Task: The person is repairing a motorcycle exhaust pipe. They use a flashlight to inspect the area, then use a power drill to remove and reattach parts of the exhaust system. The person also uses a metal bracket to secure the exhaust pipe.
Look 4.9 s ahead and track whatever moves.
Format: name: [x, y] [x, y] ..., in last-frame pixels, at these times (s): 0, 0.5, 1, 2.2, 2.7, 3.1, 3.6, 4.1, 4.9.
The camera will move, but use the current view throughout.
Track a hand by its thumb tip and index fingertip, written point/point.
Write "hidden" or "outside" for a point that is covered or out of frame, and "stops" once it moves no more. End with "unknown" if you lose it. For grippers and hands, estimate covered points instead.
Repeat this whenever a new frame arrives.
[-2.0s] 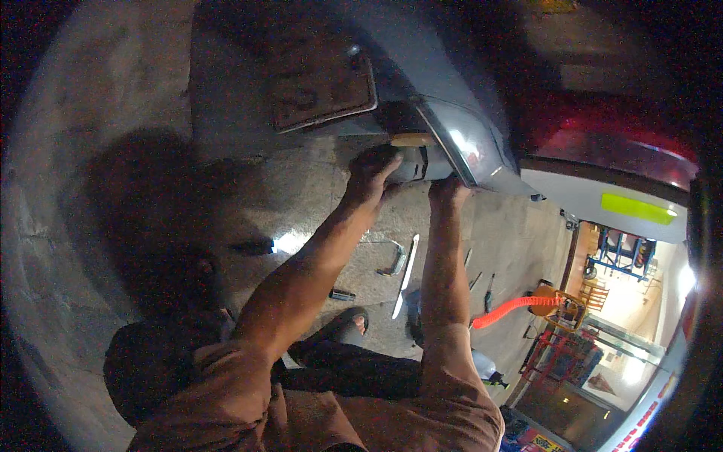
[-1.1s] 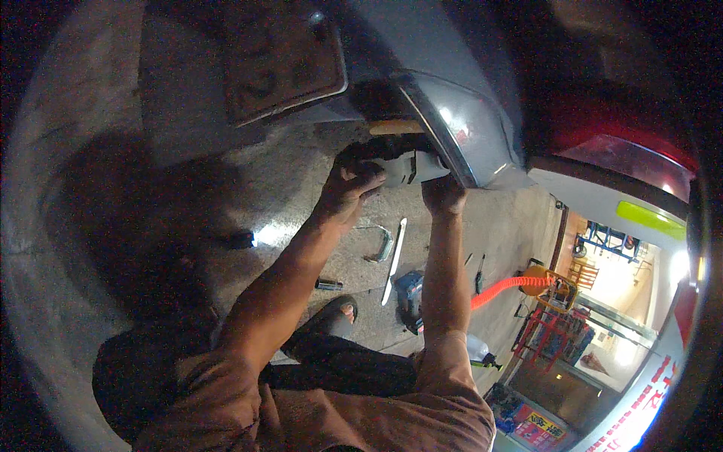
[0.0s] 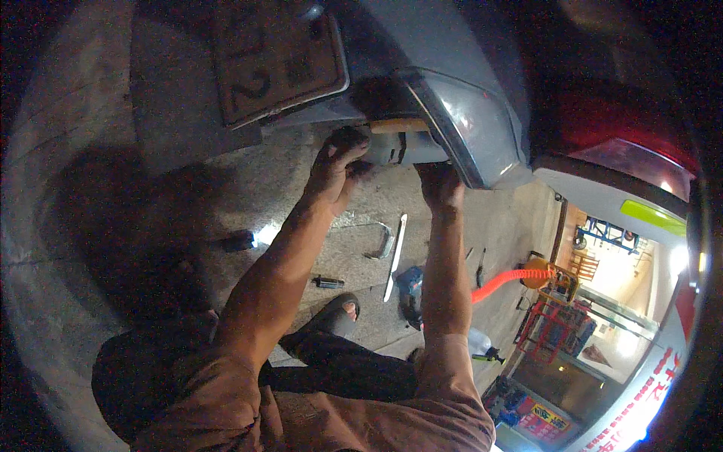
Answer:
gray plastic swingarm cover: [401, 148] [404, 151] [405, 150] [387, 168] [385, 167] [391, 156] [398, 151] [395, 143] [397, 144]
left hand: [363, 148]/[358, 135] [374, 150]/[367, 142] [365, 151]/[358, 137] [354, 204]/[348, 155] [331, 213]/[331, 158] [341, 184]/[340, 143] [362, 162]/[360, 141] [360, 142]/[357, 134] [361, 142]/[364, 132]
right hand: [463, 161]/[442, 138] [452, 149]/[441, 127] [461, 146]/[446, 124] [461, 176]/[428, 145] [447, 179]/[426, 149] [457, 171]/[428, 137] [469, 152]/[439, 128] [459, 146]/[441, 134] [458, 132]/[444, 117]

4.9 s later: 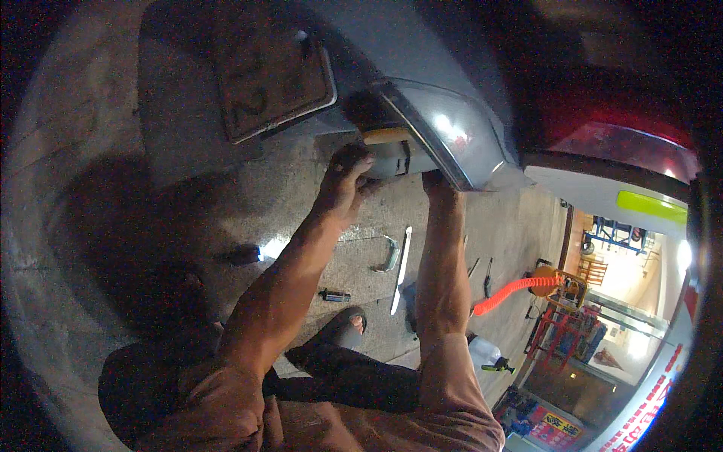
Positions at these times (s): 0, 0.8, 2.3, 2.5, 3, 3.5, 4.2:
gray plastic swingarm cover: [400, 159] [414, 166] [419, 164] [420, 164] [406, 171] [401, 171] [397, 152]
left hand: [364, 158]/[366, 148] [375, 171]/[369, 152] [398, 175]/[395, 165] [407, 174]/[402, 167] [375, 177]/[378, 156] [376, 182]/[370, 155] [356, 157]/[356, 136]
right hand: [459, 144]/[445, 129] [472, 150]/[455, 133] [485, 145]/[460, 124] [488, 154]/[461, 137] [473, 168]/[444, 138] [416, 209]/[383, 193] [447, 157]/[425, 136]

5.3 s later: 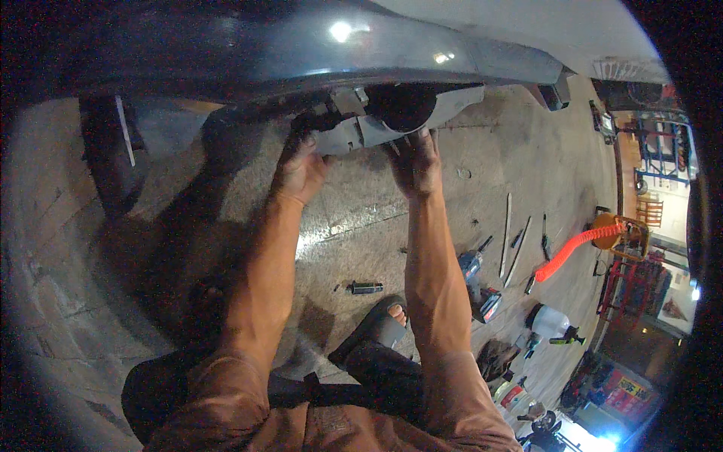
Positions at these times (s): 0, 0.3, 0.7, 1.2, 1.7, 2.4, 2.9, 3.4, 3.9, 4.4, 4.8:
gray plastic swingarm cover: [378, 127] [376, 120] [364, 126] [332, 87] [320, 84] [316, 84] [317, 91] [331, 85] [354, 94] [357, 135] [376, 155]
left hand: [301, 134]/[317, 121] [308, 124]/[324, 116] [312, 126]/[331, 122] [265, 97]/[286, 108] [246, 105]/[273, 105] [240, 100]/[264, 103] [248, 107]/[273, 109] [253, 96]/[275, 103] [279, 110]/[310, 115] [297, 160]/[298, 139] [336, 182]/[322, 149]
right hand: [427, 128]/[417, 110] [438, 112]/[432, 103] [426, 95]/[431, 83] [374, 62]/[402, 76] [369, 61]/[401, 71] [367, 60]/[394, 76] [366, 64]/[396, 76] [382, 66]/[417, 74] [403, 77]/[403, 74] [415, 125]/[383, 107] [447, 142]/[411, 121]

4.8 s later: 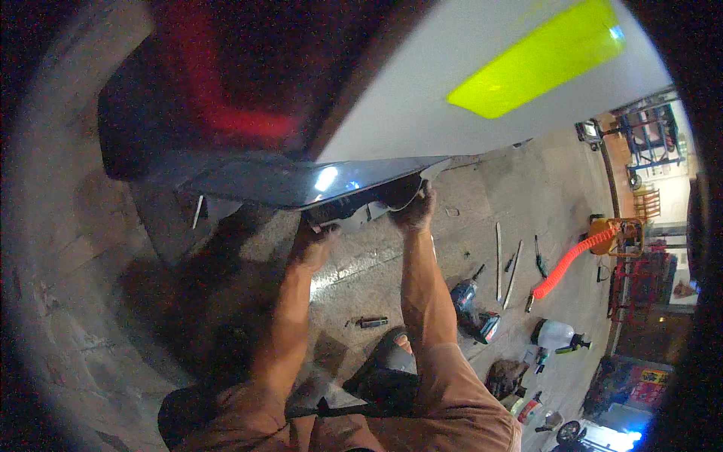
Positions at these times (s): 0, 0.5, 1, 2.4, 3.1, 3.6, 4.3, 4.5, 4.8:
gray plastic swingarm cover: [373, 203] [378, 205] [387, 203] [384, 184] [382, 190] [388, 188] [378, 188] [378, 189] [380, 181]
left hand: [340, 230]/[325, 202] [350, 229]/[340, 199] [387, 266]/[340, 215] [355, 230]/[331, 208] [362, 214]/[353, 193] [355, 204]/[350, 190] [341, 188]/[352, 181] [341, 190]/[352, 182] [357, 190]/[356, 181]
right hand: [434, 184]/[400, 169] [438, 179]/[413, 166] [437, 191]/[422, 168] [437, 172]/[402, 154] [451, 158]/[420, 142] [449, 152]/[424, 146] [451, 138]/[428, 128] unknown

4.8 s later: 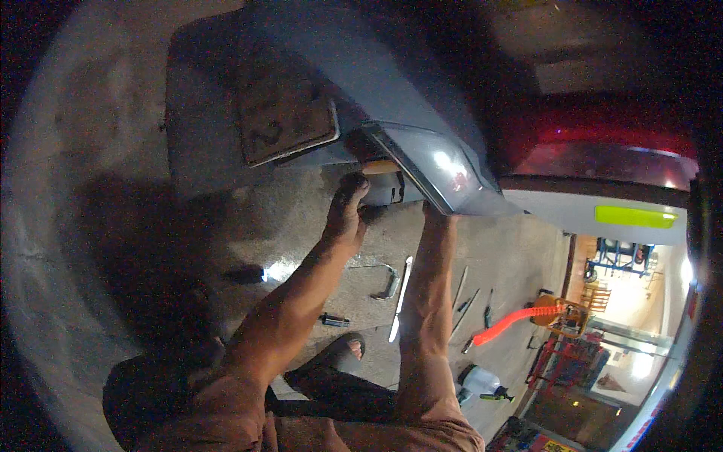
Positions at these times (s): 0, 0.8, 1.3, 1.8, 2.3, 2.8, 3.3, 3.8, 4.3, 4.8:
gray plastic swingarm cover: [387, 189] [417, 190] [414, 197] [423, 183] [423, 188] [426, 197] [425, 195] [403, 182] [397, 173] [389, 187]
small black flashlight: [247, 275] [247, 275] [247, 275] [247, 275] [247, 275] [247, 275] [247, 275] [247, 275] [247, 275] [334, 228]
left hand: [364, 187]/[363, 178] [384, 189]/[384, 181] [398, 195]/[394, 192] [392, 184]/[390, 178] [395, 187]/[393, 186] [398, 193]/[396, 192] [396, 178]/[397, 182] [388, 173]/[381, 167] [381, 166]/[382, 173] [381, 181]/[381, 184]

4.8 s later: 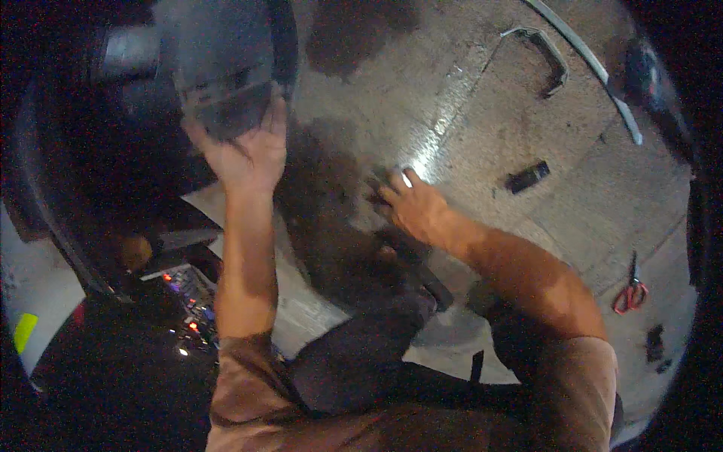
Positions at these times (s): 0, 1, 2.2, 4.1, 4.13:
gray plastic swingarm cover: [226, 56] [261, 10] outside [122, 13] [106, 25]
small black flashlight: [395, 194] [422, 111] [423, 97] [381, 136] [339, 143]
left hand: [187, 116]/[226, 82] [226, 87]/[263, 58] [197, 82]/[250, 36] [86, 132]/[127, 79] [78, 145]/[117, 91]
right hand: [395, 212]/[386, 199] [404, 128]/[427, 96] [401, 123]/[431, 64] [403, 165]/[364, 120] [350, 165]/[318, 95]

